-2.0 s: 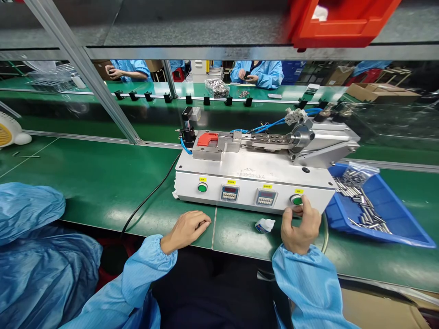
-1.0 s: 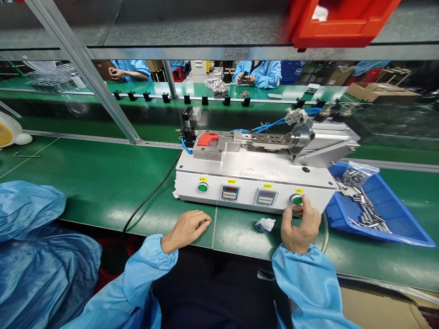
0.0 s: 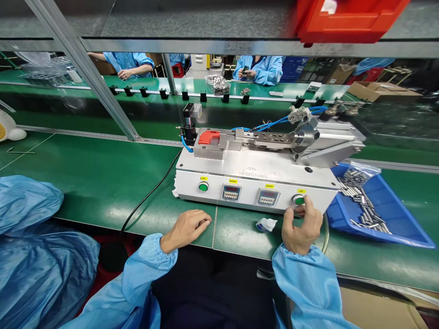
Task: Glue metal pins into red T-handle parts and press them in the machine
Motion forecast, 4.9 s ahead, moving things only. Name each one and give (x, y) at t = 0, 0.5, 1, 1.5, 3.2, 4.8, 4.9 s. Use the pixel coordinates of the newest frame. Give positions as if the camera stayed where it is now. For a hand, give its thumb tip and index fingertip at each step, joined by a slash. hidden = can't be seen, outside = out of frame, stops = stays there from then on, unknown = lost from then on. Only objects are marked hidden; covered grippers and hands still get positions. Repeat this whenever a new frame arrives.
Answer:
left hand: (207, 218)/(209, 224) (207, 218)/(209, 223) (207, 220)/(208, 225) (208, 224)/(208, 229) (208, 221)/(210, 226) (204, 231)/(206, 230) (204, 231)/(205, 229)
right hand: (290, 207)/(301, 193) (290, 207)/(302, 193) (290, 209)/(301, 194) (292, 213)/(310, 195) (347, 193)/(356, 206) (278, 243)/(263, 241) (297, 264)/(279, 260)

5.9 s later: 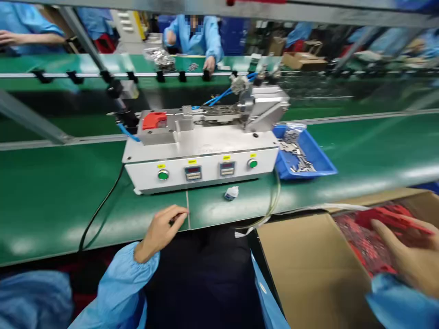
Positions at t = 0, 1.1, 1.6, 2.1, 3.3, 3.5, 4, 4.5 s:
small white glue bottle: (231, 194) (220, 197) (223, 196) (226, 197) (227, 199) (229, 201) (229, 197) (229, 197)
red plastic T-handle: hidden (181, 204) (182, 206) (182, 207) (186, 209) (182, 214) (165, 199) (123, 197)
left hand: (186, 213)/(190, 216) (188, 211)/(188, 198) (187, 212)/(188, 198) (188, 211)/(188, 198) (188, 214)/(189, 204) (186, 214)/(185, 207) (170, 200)/(170, 190) (129, 191)/(135, 184)

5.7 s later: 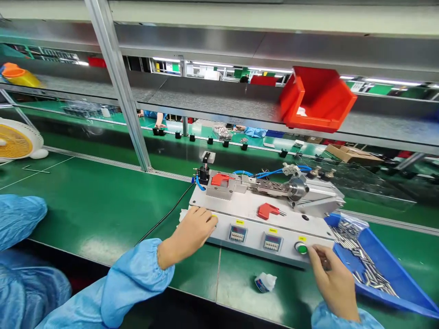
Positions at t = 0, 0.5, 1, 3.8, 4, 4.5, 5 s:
small white glue bottle: (265, 282) (265, 282) (265, 282) (265, 282) (265, 282) (260, 282) (256, 266)
red plastic T-handle: hidden hidden hidden outside (243, 322) (217, 268) (216, 271)
left hand: (209, 223)/(210, 225) (204, 221)/(209, 223) (264, 225)/(266, 210) outside/(245, 301) outside/(240, 325) (217, 275)/(218, 260) (215, 277)/(216, 262)
right hand: (305, 244)/(307, 247) (295, 243)/(299, 244) (289, 254)/(289, 263) outside/(256, 304) (237, 328)/(234, 285) (257, 284)/(260, 271) (255, 269)/(249, 260)

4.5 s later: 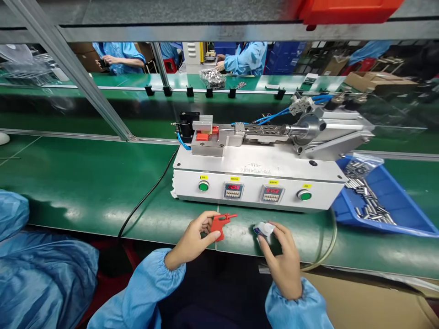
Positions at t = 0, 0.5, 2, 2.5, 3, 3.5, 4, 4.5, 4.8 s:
small white glue bottle: (263, 231) (259, 218) (260, 223) (261, 222) (256, 233) stops
red plastic T-handle: (219, 224) (218, 226) (217, 228) (217, 227) (217, 233) (219, 235) stops
short metal pin: hidden hidden hidden hidden hidden hidden (368, 192) (352, 170) (336, 170)
left hand: (219, 230)/(220, 216) (217, 232)/(218, 218) (215, 232)/(219, 219) (215, 231)/(219, 219) (215, 236)/(217, 224) (216, 237)/(218, 224) (218, 237)/(222, 225) stops
right hand: (260, 233)/(263, 222) (257, 222)/(252, 213) (258, 219)/(256, 218) (263, 218)/(260, 217) (252, 236)/(254, 227) (353, 200)/(354, 199) (358, 185)/(373, 193) (347, 174)/(357, 159) (337, 174)/(338, 159)

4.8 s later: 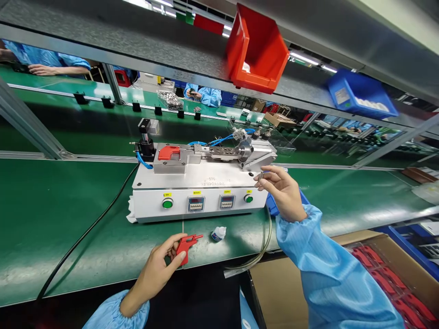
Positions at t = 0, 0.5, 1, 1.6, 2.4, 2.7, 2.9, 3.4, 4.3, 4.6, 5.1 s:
short metal pin: (259, 176) (255, 180) (250, 177) (187, 138) (194, 139) (189, 142) (190, 142) (187, 142) (197, 141) (194, 142) (185, 142)
right hand: (259, 179)/(259, 169) (256, 175)/(256, 176) (250, 173)/(254, 176) (192, 136)/(189, 137) (197, 137)/(194, 138) (193, 141)/(189, 141) (193, 142)/(191, 140) (192, 141)/(189, 140) (197, 141)/(197, 137) (193, 140)/(197, 140) (190, 144)/(185, 144)

